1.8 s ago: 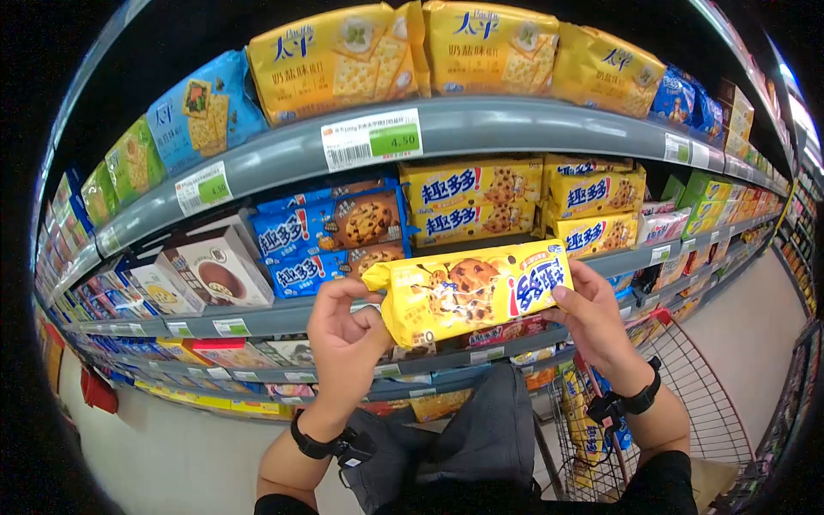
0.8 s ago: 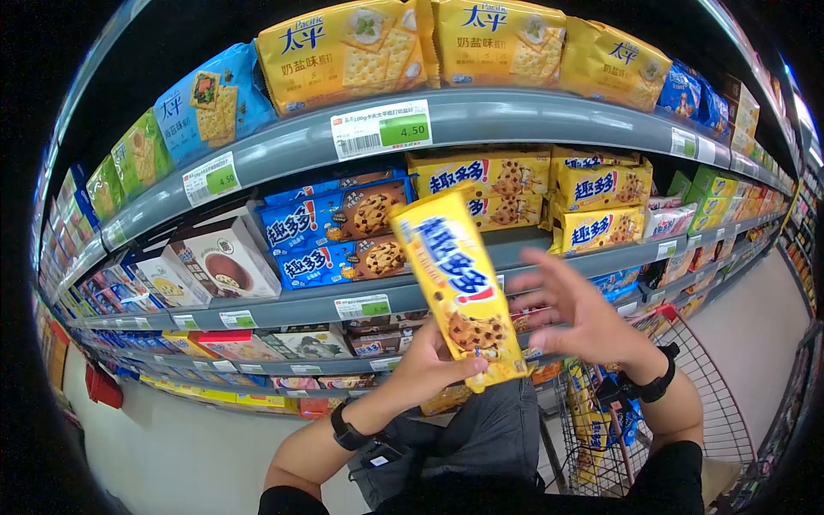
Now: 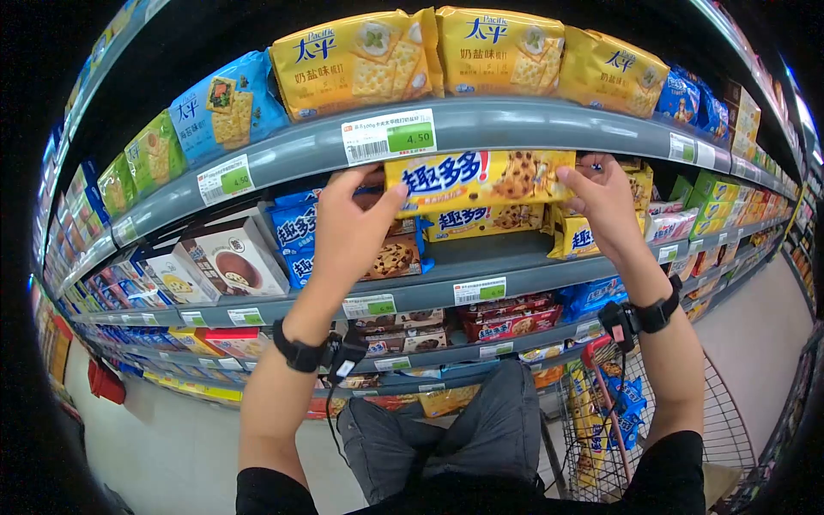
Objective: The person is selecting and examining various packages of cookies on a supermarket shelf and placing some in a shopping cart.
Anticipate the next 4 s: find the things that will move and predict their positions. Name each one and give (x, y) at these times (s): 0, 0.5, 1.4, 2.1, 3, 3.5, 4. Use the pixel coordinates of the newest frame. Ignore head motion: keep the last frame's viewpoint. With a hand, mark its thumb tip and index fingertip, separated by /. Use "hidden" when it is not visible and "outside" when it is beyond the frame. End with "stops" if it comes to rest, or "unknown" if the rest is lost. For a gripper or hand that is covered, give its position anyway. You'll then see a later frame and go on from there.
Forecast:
yellow Chips Ahoy cookie pack: (480, 179) (487, 153) (486, 155) (479, 151) stops
blue Chips Ahoy cookie pack: (538, 236) (631, 319) hidden hidden hidden hidden (593, 375)
left hand: (404, 189)/(392, 165) (428, 136)/(417, 113) (438, 142)/(428, 126) (441, 181)/(424, 164) (530, 380)/(540, 378) (511, 384)/(519, 382) (481, 372)/(495, 376)
right hand: (561, 174)/(570, 163) (558, 141)/(559, 124) (545, 156)/(552, 143) (577, 187)/(575, 169) (625, 391)/(641, 378) (641, 385)/(647, 389) (641, 404)/(620, 361)

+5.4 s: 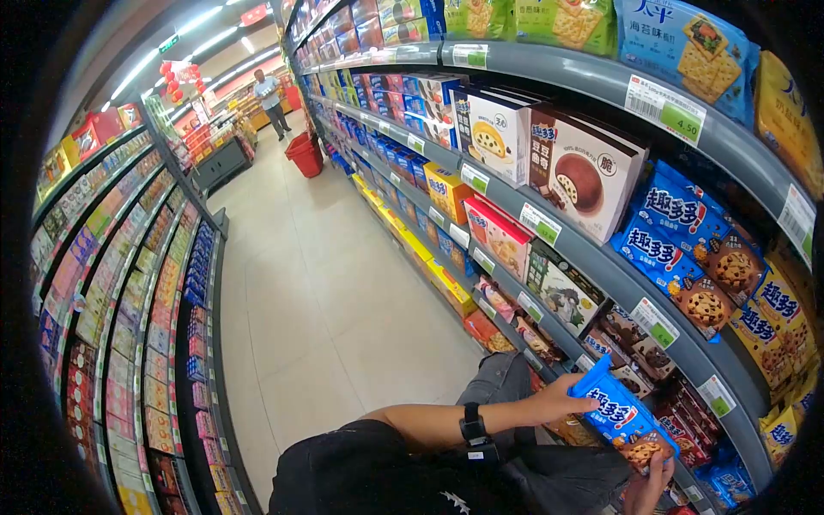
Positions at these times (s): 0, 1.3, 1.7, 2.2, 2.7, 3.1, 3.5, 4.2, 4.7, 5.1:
blue Chips Ahoy cookie pack: (623, 417) (590, 426) (579, 426) (586, 476) (606, 445) (605, 446) (607, 445) (564, 464) (580, 482) (597, 433)
left hand: (597, 404)/(606, 391) (592, 448)/(619, 410) (602, 458)/(626, 411) (602, 457)/(621, 435) (617, 440)/(625, 421) (619, 431)/(622, 426) (614, 435)/(621, 424) (605, 453)/(597, 476) (587, 477)/(593, 474) (600, 445)/(620, 414)
right hand: (652, 455)/(654, 443) (623, 477)/(640, 447) (638, 456)/(640, 439) (647, 456)/(653, 442) (623, 465)/(630, 445) (629, 463)/(630, 445) (628, 464)/(632, 444) (612, 479)/(638, 443) (634, 462)/(646, 442) (656, 464)/(640, 448)

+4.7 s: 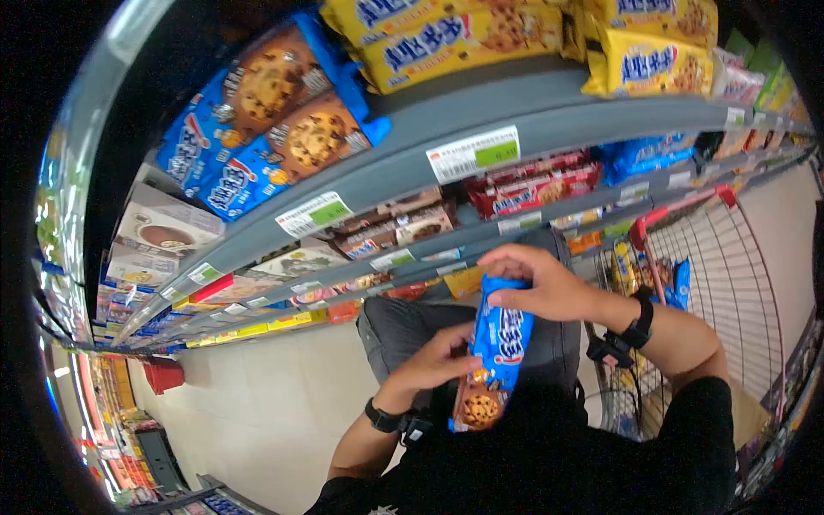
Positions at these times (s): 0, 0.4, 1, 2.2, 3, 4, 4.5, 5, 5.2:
blue Chips Ahoy cookie pack: (493, 354) (435, 316) (231, 154) (227, 53) (211, 55) stops
yellow Chips Ahoy cookie pack: hidden hidden hidden hidden (686, 340) (639, 329) (768, 346) (493, 319) (456, 302)
left hand: (479, 359)/(493, 335) (429, 345)/(418, 292) (137, 253)/(124, 214) (147, 94)/(150, 83) (455, 244)/(464, 207) (480, 329)/(490, 323) (486, 333)/(497, 325) (488, 335)/(491, 305) (444, 311)/(449, 297)
right hand: (493, 305)/(482, 271) (509, 290)/(482, 286) (318, 67)/(353, 15) (212, 39)/outside (741, 237)/(736, 236) (656, 331)/(656, 318) (746, 243)/(737, 212) (488, 292)/(486, 264) (496, 308)/(483, 272)

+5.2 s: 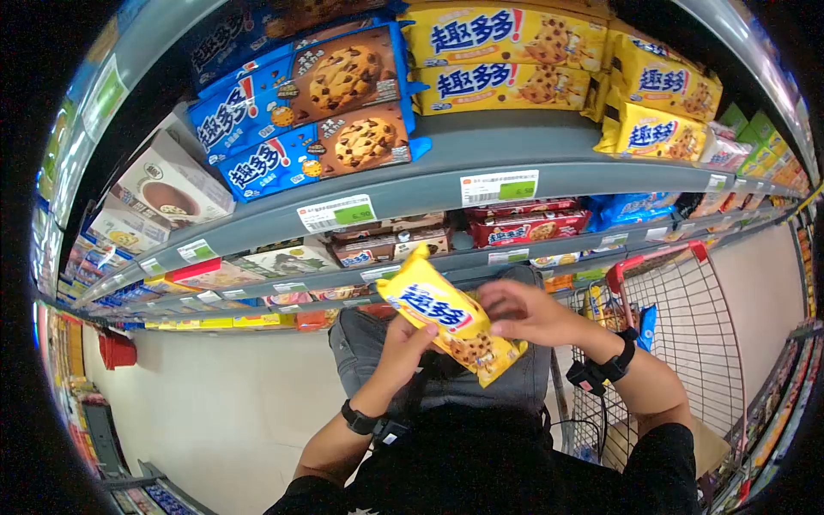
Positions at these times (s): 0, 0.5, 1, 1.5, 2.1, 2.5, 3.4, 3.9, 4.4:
yellow Chips Ahoy cookie pack: (451, 318) (461, 323) (473, 320) (498, 290) (477, 283) (489, 275) (438, 363) (476, 351) (481, 322)
left hand: (437, 326)/(441, 314) (451, 338)/(450, 315) (456, 327)/(445, 287) (478, 349)/(467, 297) (430, 311)/(407, 265) (428, 301)/(413, 267) (452, 326)/(463, 293) (472, 319)/(457, 275) (465, 307)/(450, 266)
right hand: (492, 326)/(481, 293) (507, 291)/(480, 297) (489, 318)/(475, 306) (501, 296)/(491, 279) (510, 289)/(492, 269) (500, 317)/(490, 285) (489, 327)/(477, 280) (481, 325)/(470, 308) (483, 328)/(474, 310)

